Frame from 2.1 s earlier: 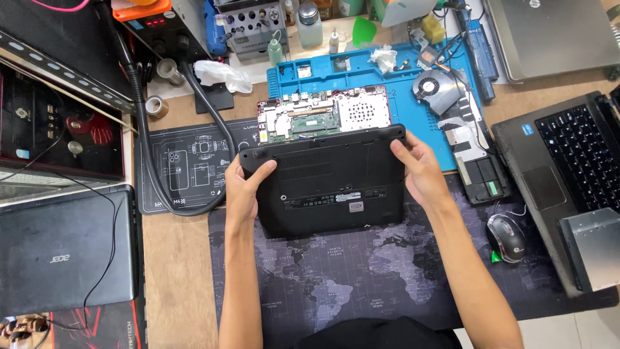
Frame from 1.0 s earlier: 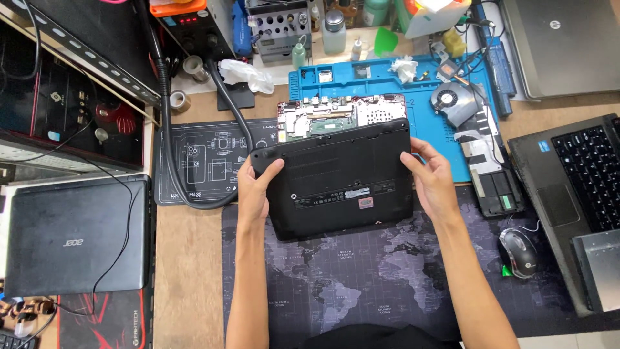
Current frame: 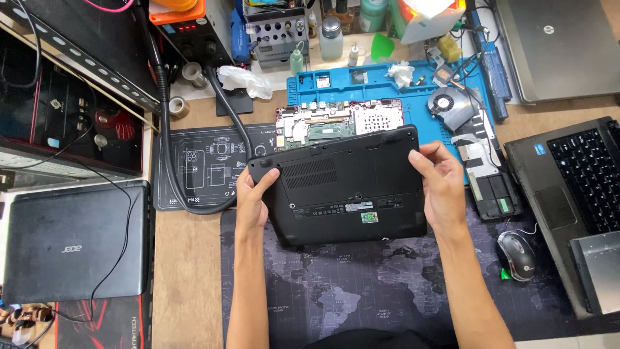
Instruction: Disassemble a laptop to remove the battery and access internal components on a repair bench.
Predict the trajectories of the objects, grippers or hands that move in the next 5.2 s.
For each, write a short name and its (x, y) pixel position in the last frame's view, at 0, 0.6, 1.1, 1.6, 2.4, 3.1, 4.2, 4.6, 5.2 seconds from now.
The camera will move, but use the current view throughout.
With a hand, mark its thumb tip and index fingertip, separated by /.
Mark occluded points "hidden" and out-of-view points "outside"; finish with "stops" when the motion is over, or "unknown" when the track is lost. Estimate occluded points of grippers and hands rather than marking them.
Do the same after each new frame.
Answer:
black laptop bottom cover: (341, 187) (348, 202) (334, 195) (286, 180) (274, 194) (217, 218) (82, 225) (85, 229) (85, 229)
thin black cable: (126, 242) (126, 242) (126, 242) (126, 242) (126, 242) (124, 239) (111, 237) (121, 241) (121, 241)
left hand: (280, 169)/(271, 156) (212, 179)/(265, 167) (249, 205)/(236, 161) (214, 214)/(199, 175) (179, 210)/(184, 198) (123, 230)/(118, 237) (101, 241)/(100, 231) (122, 232)/(105, 223) (272, 141)/(275, 133)
right hand: (415, 154)/(419, 155) (502, 221)/(462, 217) (458, 210)/(437, 209) (373, 189)/(360, 183) (335, 205)/(326, 187) (279, 221)/(270, 206) (155, 235)/(150, 217) (241, 209)/(228, 209) (287, 203)/(277, 201)

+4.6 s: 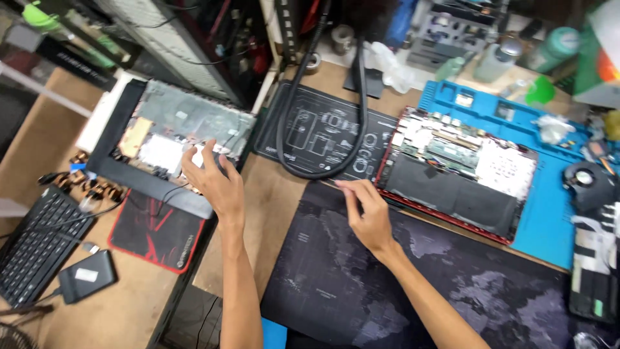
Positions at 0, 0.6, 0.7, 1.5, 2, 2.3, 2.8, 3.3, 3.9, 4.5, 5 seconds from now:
black precision screwdriver: hidden hidden hidden hidden hidden hidden hidden hidden hidden (489, 127) (450, 154)
red laptop body with exposed motherboard: (457, 174) (457, 174) (457, 174) (469, 175) (471, 179) (470, 188) stops
left hand: (222, 158)/(214, 143) (394, 136)/(401, 130) (402, 141)/(405, 132) (401, 152)/(408, 137) (401, 160)/(411, 145) (398, 164)/(407, 155) (410, 143)/(416, 132) (406, 145)/(412, 134) (402, 142)/(408, 134) (401, 136)/(410, 133) (397, 156)/(407, 156)
right hand: (346, 190)/(335, 184) (387, 203)/(380, 197) (394, 203)/(385, 195) (553, 220)/(548, 206) (551, 221)/(552, 221) (557, 222)/(563, 228) (537, 212)/(535, 210) (475, 168)/(475, 158) (417, 72)/(430, 33) (490, 114)/(508, 86) (455, 152)/(481, 140)

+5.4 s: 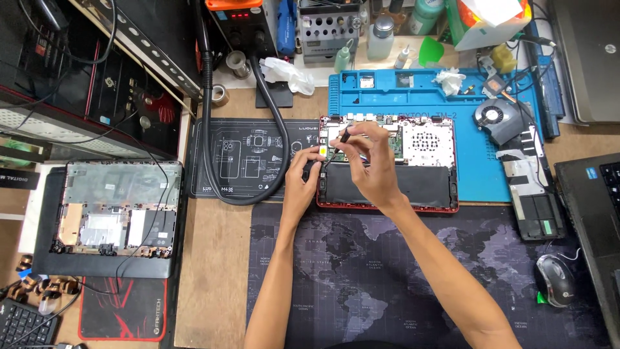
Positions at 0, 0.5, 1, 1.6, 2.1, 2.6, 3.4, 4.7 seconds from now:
black precision screwdriver: (339, 145) (332, 143) (325, 145) (323, 143) (323, 141) (321, 146) (320, 148) (415, 160)
right hand: (344, 142)/(353, 130) (331, 145)/(336, 133) (316, 148)/(326, 136) (319, 138)/(326, 131) (324, 147)/(327, 139) (322, 148)/(322, 139) (317, 153)/(319, 140) (439, 148)/(466, 137)

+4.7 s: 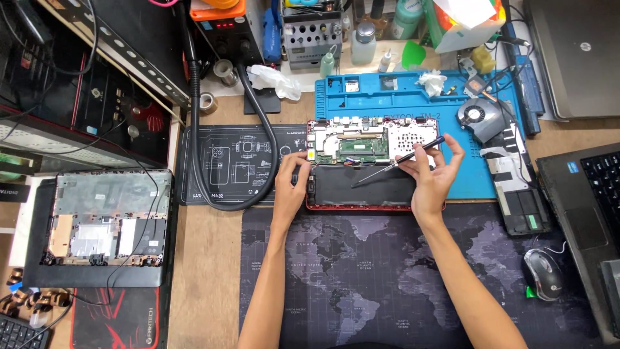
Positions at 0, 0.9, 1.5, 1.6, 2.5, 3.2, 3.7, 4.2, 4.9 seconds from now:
black precision screwdriver: (399, 161) (400, 162) (422, 156) (448, 153) (479, 150) (473, 146) stops
left hand: (308, 164)/(311, 170) (327, 102)/(332, 91) (333, 157)/(322, 134) (333, 158)/(322, 135) (330, 157)/(321, 135) (329, 156)/(315, 131) stops
right hand: (421, 148)/(447, 137) (420, 151)/(445, 137) (445, 149)/(475, 142) (472, 147)/(509, 144) (475, 147)/(511, 140) (487, 135)/(510, 131) (479, 143)/(512, 137) (497, 137)/(516, 133) (476, 144)/(510, 133)

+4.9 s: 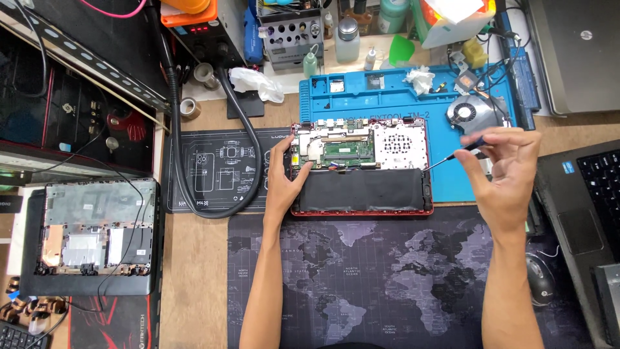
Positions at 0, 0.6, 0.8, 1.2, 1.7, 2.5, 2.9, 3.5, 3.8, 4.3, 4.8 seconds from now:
black precision screwdriver: (456, 154) (463, 147) (432, 146) (376, 149) (368, 156) (367, 158) (360, 164) (320, 90) (268, 57) hidden hidden
left hand: (308, 162)/(294, 137) (308, 162)/(306, 147) (311, 164)/(312, 157) (318, 171)/(313, 159) (304, 158)/(307, 156) (318, 101)/(316, 97) (292, 147)/(293, 137) (280, 153)/(285, 145) (275, 154)/(282, 146) (277, 154)/(284, 147) (295, 158)/(296, 150)
right hand: (458, 152)/(492, 141) (475, 144)/(506, 134) (451, 140)/(463, 127) (404, 144)/(410, 140) (390, 147)/(398, 142) (389, 149)/(396, 143) (382, 151)/(391, 141) (314, 92)/(338, 82) (266, 62)/(271, 66) (266, 57)/(262, 52) (337, 181)/(338, 164)

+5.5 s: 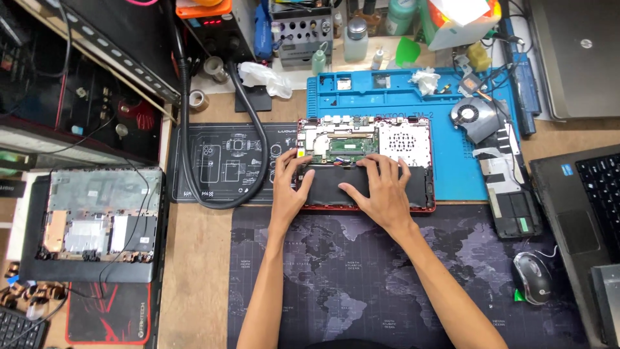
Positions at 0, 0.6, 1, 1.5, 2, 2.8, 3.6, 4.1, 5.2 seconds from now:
flat black laptop battery: (365, 187) (365, 188) (363, 188) (355, 179) (315, 142) (229, 134) (221, 134) stops
left hand: (312, 172)/(311, 158) (309, 173)/(303, 178) (291, 177)/(292, 183) (210, 188)/(207, 178) (209, 187)/(198, 175) (196, 188)/(195, 173) (201, 185)/(195, 174) (278, 183)/(275, 166) (302, 156)/(302, 142)
right hand: (343, 185)/(359, 165) (347, 186)/(359, 170) (373, 180)/(375, 176) (352, 171)/(356, 167) (333, 133)/(338, 132) (239, 142)/(243, 123) (255, 173)/(248, 155) (425, 177)/(424, 167) (424, 169)/(424, 164)

